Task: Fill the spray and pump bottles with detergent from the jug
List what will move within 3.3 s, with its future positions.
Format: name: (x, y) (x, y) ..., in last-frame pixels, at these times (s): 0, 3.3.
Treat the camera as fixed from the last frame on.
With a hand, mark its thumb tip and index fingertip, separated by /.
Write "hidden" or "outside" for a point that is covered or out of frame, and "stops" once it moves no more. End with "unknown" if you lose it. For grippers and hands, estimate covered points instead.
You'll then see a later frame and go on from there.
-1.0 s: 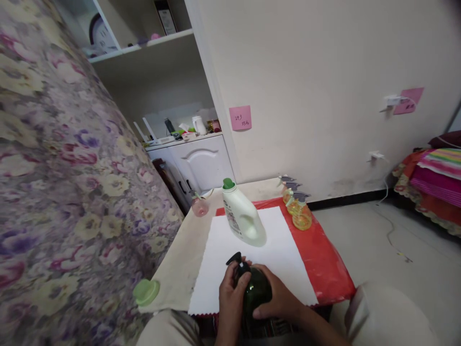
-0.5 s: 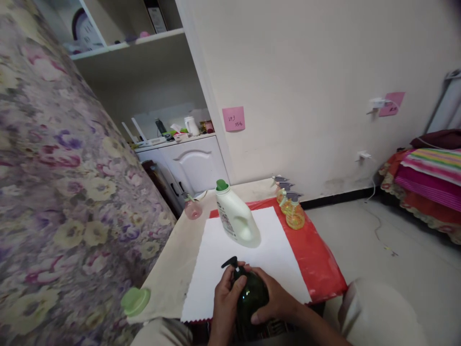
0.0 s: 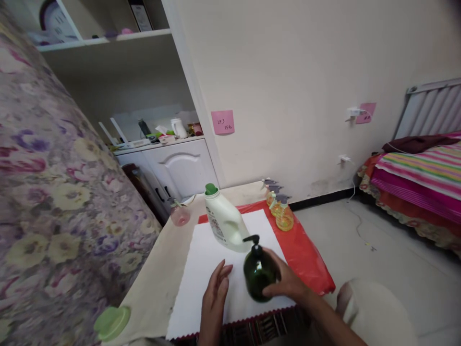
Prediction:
dark green pump bottle: (260, 274) (291, 238)
left hand: (225, 279)/(224, 263) (223, 291)/(228, 287)
right hand: (266, 299)/(260, 250) (299, 245)/(306, 225)

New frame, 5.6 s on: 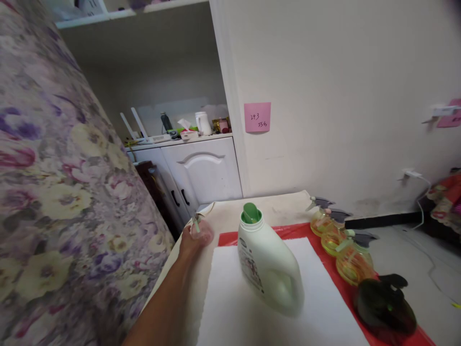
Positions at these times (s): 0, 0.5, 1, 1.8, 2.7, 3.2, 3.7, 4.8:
pink translucent spray bottle: (202, 233) (204, 231) (168, 301) hidden hidden hidden hidden hidden
grey and green trigger spray head: (195, 220) (191, 221) (131, 306) hidden hidden hidden hidden hidden

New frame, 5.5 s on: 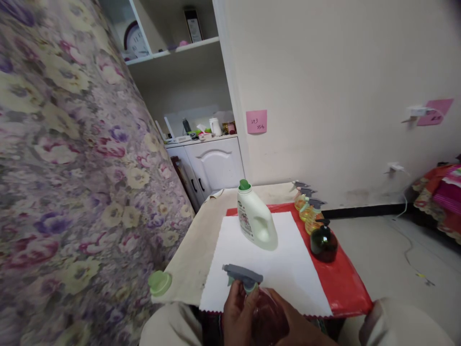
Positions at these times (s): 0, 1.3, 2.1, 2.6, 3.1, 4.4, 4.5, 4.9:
pink translucent spray bottle: (269, 318) (261, 276) (247, 268) (247, 268) (247, 268) (244, 267) stops
grey and green trigger spray head: (243, 276) (186, 280) (208, 266) (204, 268) (207, 261) (206, 274) stops
left hand: (256, 286)/(253, 277) (202, 274)/(201, 267) (221, 267)/(219, 257) (221, 267)/(219, 259) (224, 260)/(221, 255) (239, 269)/(237, 255) (242, 263)/(242, 248) (244, 257)/(248, 247)
right hand: outside/(255, 292) (257, 295)/(262, 257) (259, 283)/(264, 258) (271, 269)/(275, 259) (263, 225)/(268, 218) (261, 217)/(266, 227) stops

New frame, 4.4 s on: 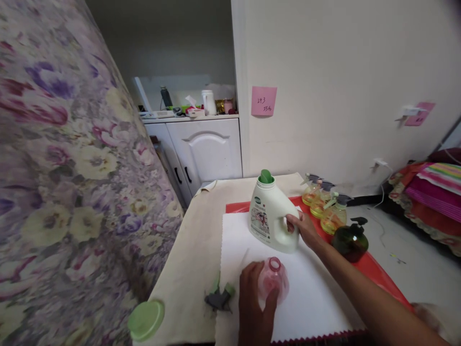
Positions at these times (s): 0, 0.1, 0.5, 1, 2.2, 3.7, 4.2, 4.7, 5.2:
pink translucent spray bottle: (273, 281) (275, 280) (275, 279) (274, 277) (269, 288) (269, 293) stops
pale green detergent jug: (272, 214) (272, 214) (272, 213) (298, 196) (388, 316) (387, 301) (385, 299) stops
left hand: (270, 287)/(263, 266) (276, 279)/(271, 258) (279, 271)/(279, 256) (276, 266)/(279, 256) (276, 276)/(276, 261) (279, 280)/(280, 271) stops
right hand: (287, 216)/(292, 227) (287, 216)/(292, 227) (287, 211)/(292, 226) (322, 192)/(327, 213) (366, 296)/(370, 294) (359, 292)/(371, 281) (358, 291)/(370, 279) (363, 292)/(367, 276) (358, 293)/(369, 279)

